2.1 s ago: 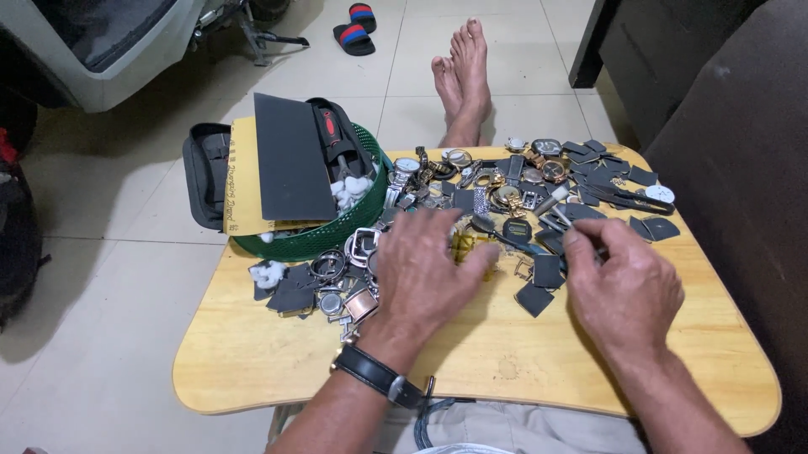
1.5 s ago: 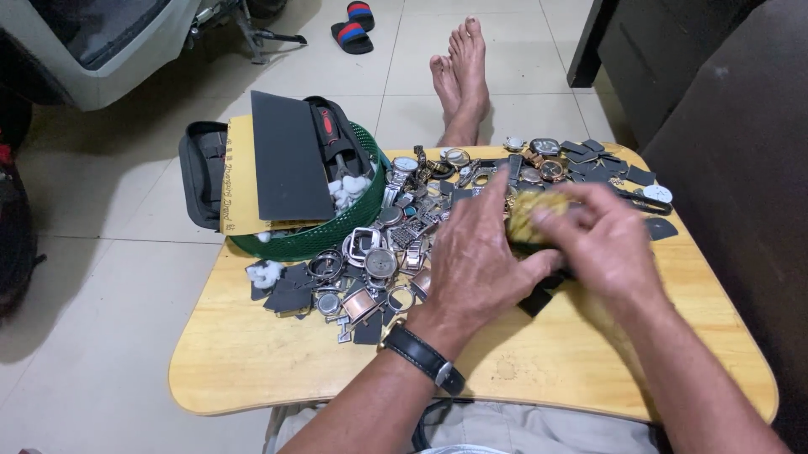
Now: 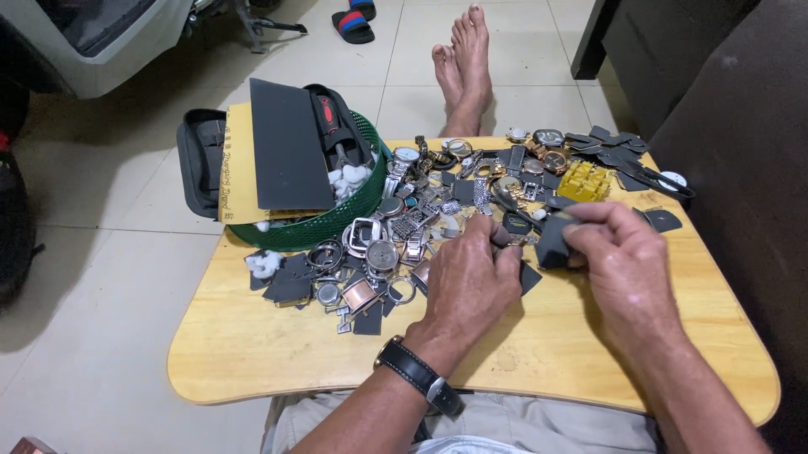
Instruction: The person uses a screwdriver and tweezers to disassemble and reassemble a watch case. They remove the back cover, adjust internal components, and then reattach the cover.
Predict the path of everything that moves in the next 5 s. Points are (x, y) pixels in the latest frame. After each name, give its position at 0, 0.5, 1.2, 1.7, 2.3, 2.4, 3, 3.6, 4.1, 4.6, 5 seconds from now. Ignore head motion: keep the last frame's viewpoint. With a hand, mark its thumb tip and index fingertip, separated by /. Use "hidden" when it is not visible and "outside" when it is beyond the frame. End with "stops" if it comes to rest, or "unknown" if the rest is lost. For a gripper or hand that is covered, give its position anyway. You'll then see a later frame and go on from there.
small dark sandpaper square: (529, 277) (529, 277) (509, 290) (506, 258) (501, 258) (501, 255) (508, 243) (512, 233) (509, 232) (510, 237) (513, 243)
small dark sandpaper square: (553, 241) (577, 241) (611, 242) stops
small metal watch case: hidden (482, 243) (480, 241) (494, 244) (493, 256) (494, 256) (500, 254) (503, 253) (494, 249) stops
left hand: (510, 251)/(503, 248) (480, 252)/(490, 234) (475, 241)/(477, 231) (481, 242)/(487, 237) (480, 257)/(491, 252) (483, 260)/(492, 254) (497, 268)/(499, 263) (502, 266)/(501, 267) (487, 257)/(495, 260) (477, 256)/(487, 257) (479, 257)/(491, 254)
right hand: (571, 235)/(569, 215) (535, 252)/(541, 246) (501, 297)/(523, 284) (508, 241)/(515, 227) (497, 238)/(506, 223) (500, 232)/(512, 221) (505, 235)/(513, 226) (510, 237)/(517, 223) (500, 238)/(509, 224) (501, 239)/(517, 217) (505, 246)/(519, 225)

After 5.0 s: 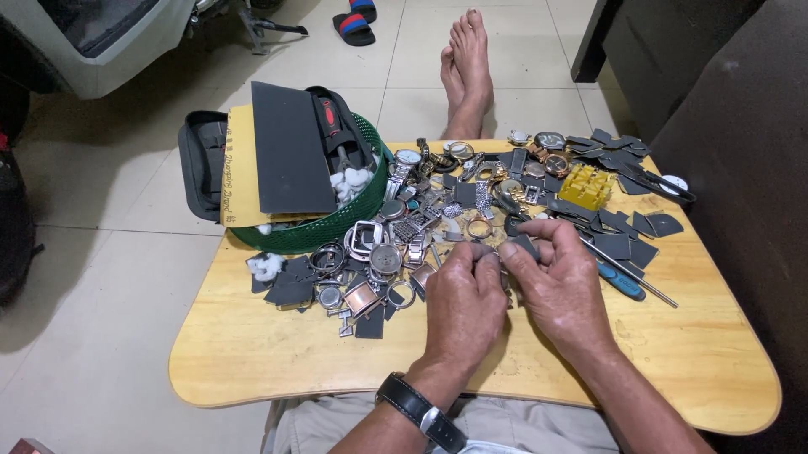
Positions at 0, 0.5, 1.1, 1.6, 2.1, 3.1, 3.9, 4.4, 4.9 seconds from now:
left hand: (483, 260)/(495, 257) (492, 265)/(502, 254) (484, 258)/(491, 236) (497, 262)/(502, 245) (494, 260)/(503, 245) (494, 254)/(486, 240) (496, 254)/(499, 246) (493, 255)/(494, 246) (491, 253)/(487, 239)
right hand: (509, 250)/(523, 228) (513, 239)/(526, 228) (507, 253)/(516, 237) (511, 257)/(517, 226) (506, 248)/(516, 218) (504, 248)/(498, 236) (512, 237)/(514, 228) (508, 241)/(512, 225) (521, 233)/(527, 216)

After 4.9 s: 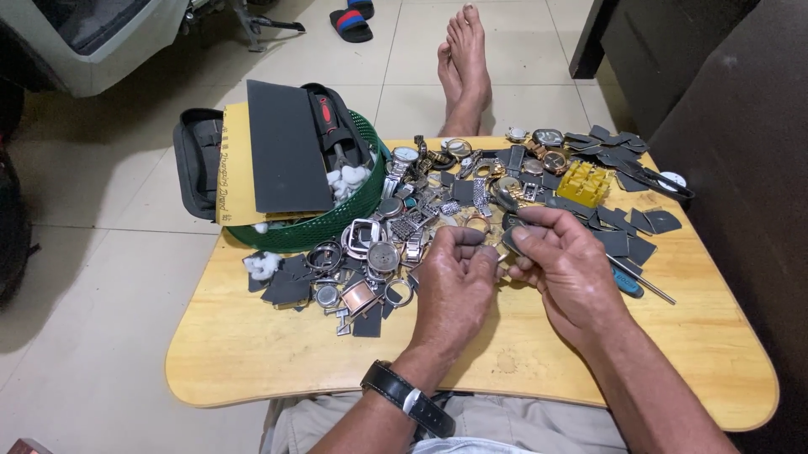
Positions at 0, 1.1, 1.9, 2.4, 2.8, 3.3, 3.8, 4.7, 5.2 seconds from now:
small metal watch case: (501, 255) (498, 252) (498, 245) (500, 254) (496, 252) (486, 244) (490, 240) (504, 249) (508, 252)
right hand: (516, 230)/(523, 213) (510, 237)/(520, 230) (506, 234)/(522, 227) (507, 231)/(523, 226) (509, 232)/(518, 218) (497, 236)/(513, 212) (499, 231)/(510, 220) (512, 230)/(519, 217) (512, 231)/(518, 219)

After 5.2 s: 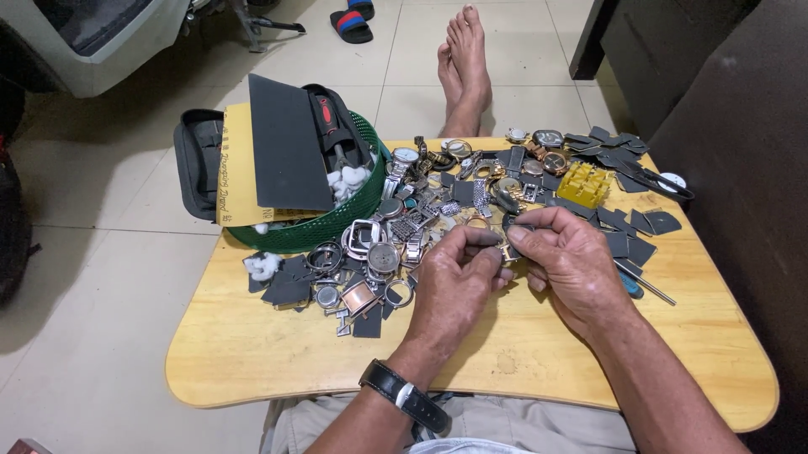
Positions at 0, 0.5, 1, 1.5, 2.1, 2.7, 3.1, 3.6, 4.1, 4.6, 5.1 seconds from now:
small dark sandpaper square: (515, 240) (515, 241) (519, 236) (514, 236) (512, 237) (505, 248) (508, 234) (501, 251) (501, 245) (508, 236) (503, 243)
small metal watch case: (508, 252) (510, 252) (510, 248) (508, 252) (505, 252) (490, 247) (499, 248) (493, 239) (489, 240) (496, 248) (487, 240)
left hand: (492, 254)/(497, 241) (498, 259)/(502, 240) (493, 251)/(496, 244) (500, 258)/(494, 244) (495, 259)/(499, 247) (481, 252)/(483, 237) (488, 254)/(494, 234) (486, 246)/(487, 239) (480, 251)/(491, 238) (488, 256)/(500, 234) (476, 245)/(481, 230)
right hand: (511, 231)/(518, 219) (511, 232)/(518, 220) (517, 229)/(525, 216) (514, 231)/(524, 217) (512, 230)/(517, 221) (503, 239)/(509, 226) (508, 232)/(516, 221) (499, 243)/(507, 226) (499, 235)/(513, 224) (509, 229)/(517, 218) (490, 241)/(499, 220)

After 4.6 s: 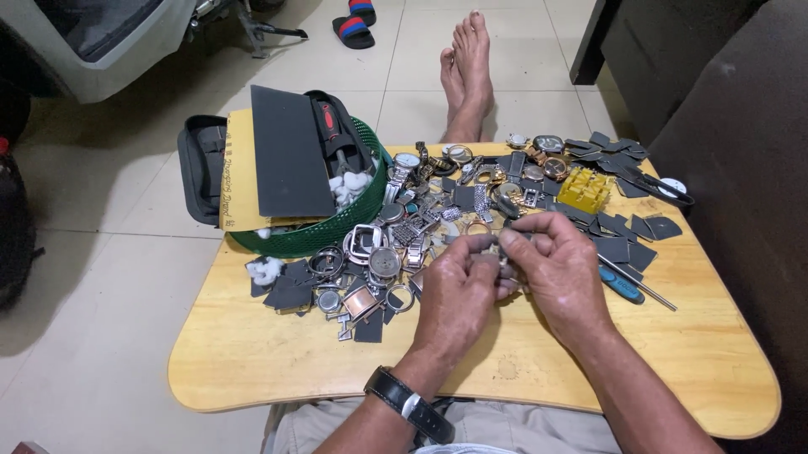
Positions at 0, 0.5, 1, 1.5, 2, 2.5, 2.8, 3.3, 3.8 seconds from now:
small dark sandpaper square: (509, 242) (504, 249) (501, 250) (500, 260) (499, 251) (499, 251) (497, 256) (504, 248) (501, 252)
left hand: (490, 262)/(501, 240) (477, 251)/(482, 236) (488, 258)/(495, 247) (476, 259)/(484, 247) (483, 259)/(494, 249) (481, 257)/(488, 244) (478, 254)/(483, 243) (490, 258)/(497, 248) (484, 256)/(488, 245)
right hand: (510, 235)/(518, 224) (491, 246)/(500, 226) (507, 239)/(508, 223) (503, 255)/(508, 232) (501, 242)/(512, 230) (503, 241)/(507, 228) (498, 240)/(515, 240) (503, 230)/(517, 230) (502, 233)/(512, 232)

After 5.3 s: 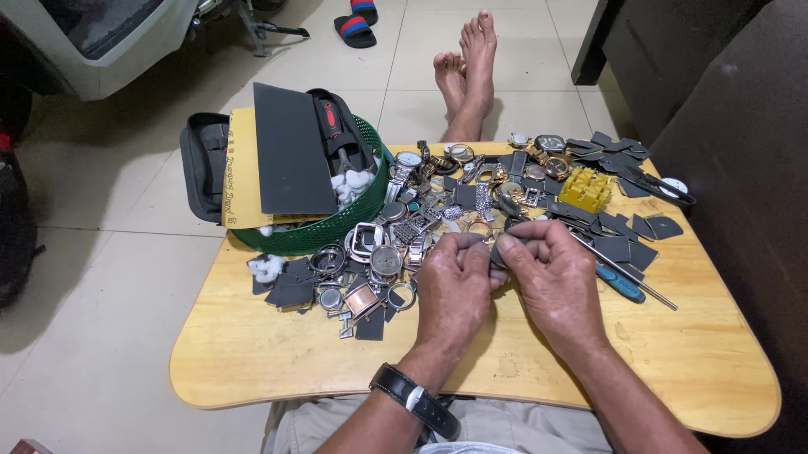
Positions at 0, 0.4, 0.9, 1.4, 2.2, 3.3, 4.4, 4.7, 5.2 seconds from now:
small metal watch case: (491, 251) (493, 248) (491, 247) (503, 263) (495, 248) stops

